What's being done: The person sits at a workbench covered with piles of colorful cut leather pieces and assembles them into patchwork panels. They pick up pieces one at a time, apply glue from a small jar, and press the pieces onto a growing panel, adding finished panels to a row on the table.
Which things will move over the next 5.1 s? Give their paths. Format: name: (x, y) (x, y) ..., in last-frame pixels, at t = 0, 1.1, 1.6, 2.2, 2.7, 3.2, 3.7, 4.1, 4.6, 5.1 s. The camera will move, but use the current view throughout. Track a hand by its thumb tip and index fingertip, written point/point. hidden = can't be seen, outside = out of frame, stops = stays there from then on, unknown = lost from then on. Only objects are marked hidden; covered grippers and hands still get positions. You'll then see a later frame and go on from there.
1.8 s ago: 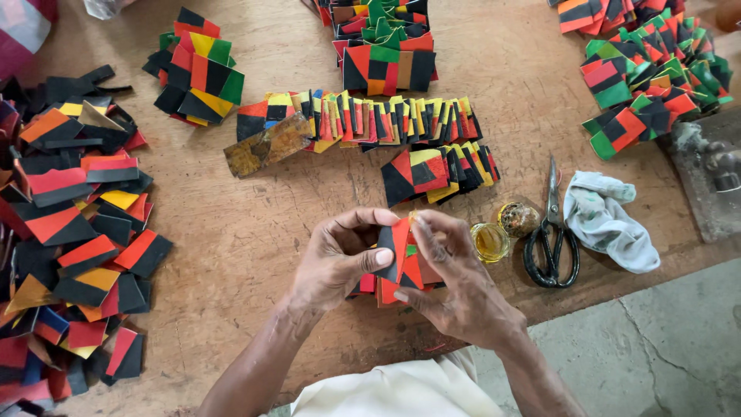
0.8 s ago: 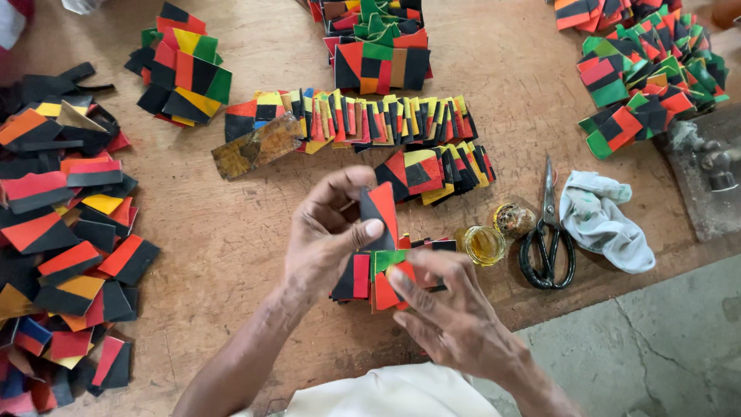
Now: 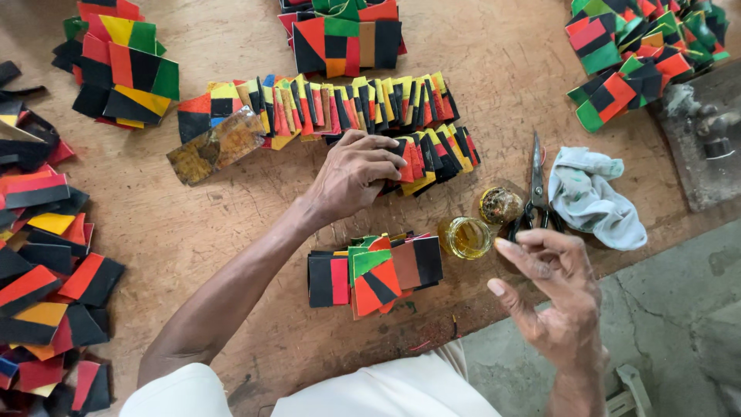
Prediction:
black, brown, orange-striped and green leather panel: (398, 270) (409, 286) (377, 256) (368, 233) (385, 223) (400, 223) (380, 192) (343, 163) (336, 159) (374, 165)
left hand: (383, 181)/(394, 177) (401, 281)/(411, 248) (376, 245)/(371, 221) (379, 229)/(361, 178) (392, 224)/(370, 170) (403, 224)/(378, 166) (363, 179)/(346, 145) (323, 164)/(300, 161) (321, 169)/(342, 145) (370, 195)/(379, 159)
right hand: (490, 284)/(503, 245) (490, 287)/(483, 250) (514, 279)/(566, 231) (407, 283)/(434, 205) (423, 258)/(451, 209) (422, 243)/(448, 196) (409, 301)/(395, 284) (489, 276)/(507, 247) (503, 270)/(524, 237) (512, 266)/(539, 231)

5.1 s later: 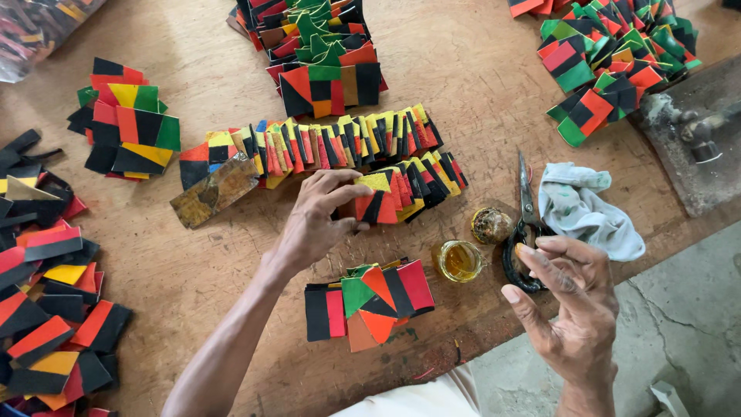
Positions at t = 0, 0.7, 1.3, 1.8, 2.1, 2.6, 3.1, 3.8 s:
small black and pink leather piece: (325, 314) (325, 314) (325, 314) (331, 318) (326, 318) (360, 270) (406, 257) (410, 244)
left hand: (364, 228)/(369, 193) (362, 226)/(371, 191) (327, 318)/(328, 282) (329, 327)/(324, 303) (327, 323)/(323, 298) (356, 280)/(348, 256) (402, 261)/(402, 232) (408, 249)/(403, 221)
right hand: (504, 291)/(525, 254) (476, 306)/(473, 260) (467, 300)/(460, 261) (481, 324)/(472, 278) (514, 302)/(526, 262) (442, 307)/(461, 242) (406, 322)/(431, 237) (414, 301)/(427, 247)

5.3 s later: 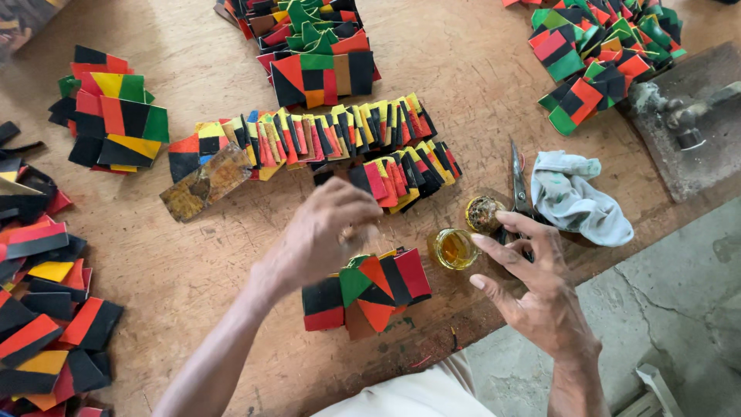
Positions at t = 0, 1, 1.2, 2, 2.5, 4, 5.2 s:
pink, black, orange and green leather panel: (383, 287) (389, 300) (383, 296) (382, 253) (387, 212) (400, 214) (372, 195)
left hand: (373, 232)/(381, 214) (388, 311)/(391, 290) (381, 305)/(385, 283) (373, 264)/(363, 241) (402, 229)/(405, 202) (416, 240)/(411, 185) (394, 216)/(383, 164)
right hand: (474, 280)/(476, 239) (472, 290)/(472, 259) (473, 294)/(473, 263) (494, 273)/(503, 239) (444, 273)/(470, 206) (432, 275)/(452, 221) (408, 286)/(406, 244)

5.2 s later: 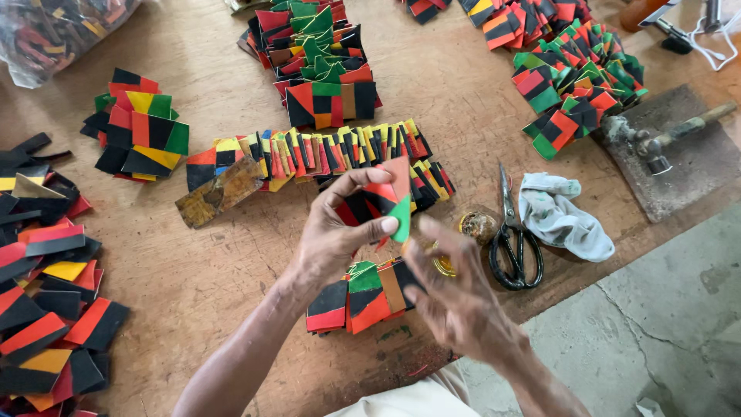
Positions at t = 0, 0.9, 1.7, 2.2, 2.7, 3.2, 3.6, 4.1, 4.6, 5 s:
pink, black, orange and green leather panel: (375, 203) (356, 196) (348, 199) stops
small black and red leather piece: (326, 307) (326, 307) (326, 307) (332, 305) (334, 305) (336, 307) (335, 306) (332, 309) (321, 305) (350, 252)
left hand: (394, 222)/(385, 177) (350, 232)/(363, 215) (340, 259)/(364, 237) (329, 321)/(336, 276) (331, 316)/(332, 286) (332, 312)/(333, 294) (334, 317)/(333, 281) (332, 317)/(330, 287) (327, 316)/(326, 290) (355, 263)/(349, 246)
right hand: (406, 291)/(405, 246) (475, 283)/(482, 251) (450, 297)/(445, 257) (470, 302)/(466, 269) (504, 286)/(505, 255) (471, 290)/(470, 255) (463, 287)/(461, 250) (461, 286)/(458, 250) (466, 285)/(468, 249) (447, 290)/(474, 230)

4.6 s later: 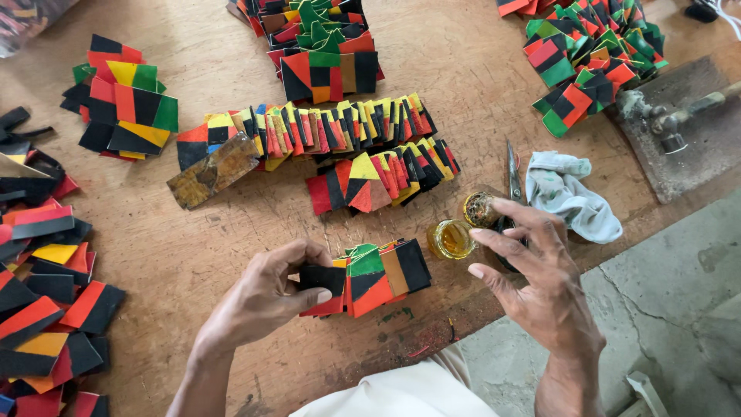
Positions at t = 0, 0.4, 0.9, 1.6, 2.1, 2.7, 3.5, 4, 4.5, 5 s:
small black and red leather piece: (322, 288) (352, 236) (380, 228) (391, 233) (387, 217) (387, 213) (359, 188) (353, 176) stops
black, tan, orange and green leather panel: (388, 276) (388, 276) (388, 276) (388, 276) (388, 276) (388, 276) (388, 276) (398, 273) (395, 281) (384, 260)
left hand: (328, 299)/(327, 272) (357, 246)/(351, 228) (379, 236)/(379, 206) (390, 240)/(394, 211) (387, 227)/(386, 193) (386, 223)/(385, 190) (347, 206)/(367, 192) (390, 291)/(394, 235) (399, 286)/(391, 273) (390, 263)/(380, 242)
right hand: (472, 269)/(475, 232) (452, 274)/(482, 213) (397, 297)/(413, 215) (397, 290)/(413, 208) (405, 276)/(411, 237) (387, 280)/(403, 214) (470, 277)/(474, 232) (449, 276)/(447, 240) (470, 282)/(469, 252) (519, 284)/(561, 239)

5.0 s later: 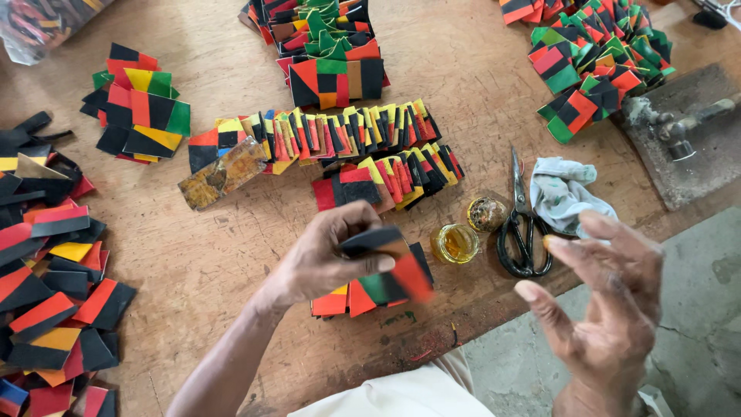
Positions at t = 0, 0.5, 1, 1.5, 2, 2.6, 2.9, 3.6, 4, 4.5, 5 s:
black, tan, orange and green leather panel: (386, 264) (380, 228) (381, 227) (381, 222) (375, 207) (341, 209) (348, 202) (345, 194) stops
black, yellow and orange leather piece: (330, 300) (330, 300) (330, 300) (330, 300) (330, 300) (330, 300) (330, 300) (330, 300) (319, 277) (318, 282) (319, 260)
small glass glue jar: (456, 243) (456, 243) (456, 243) (456, 243) (456, 243) (456, 243) (456, 243) (455, 244) (443, 226) stops
left hand: (392, 267)/(383, 246) (389, 232)/(378, 185) (392, 234)/(379, 188) (395, 227)/(379, 183) (385, 212)/(365, 174) (328, 215)/(324, 202) (324, 218)/(342, 205) (318, 221)/(345, 199) (336, 300)/(333, 264) (332, 293)/(328, 272) (326, 278)/(319, 256)
right hand: (520, 289)/(562, 245) (423, 297)/(442, 227) (414, 269)/(437, 217) (426, 240)/(434, 200) (423, 265)/(410, 240) (456, 251)/(472, 207) (463, 263)/(476, 217) (444, 270)/(467, 190) (429, 252)/(453, 170) (453, 265)/(441, 225) (466, 277)/(460, 243)

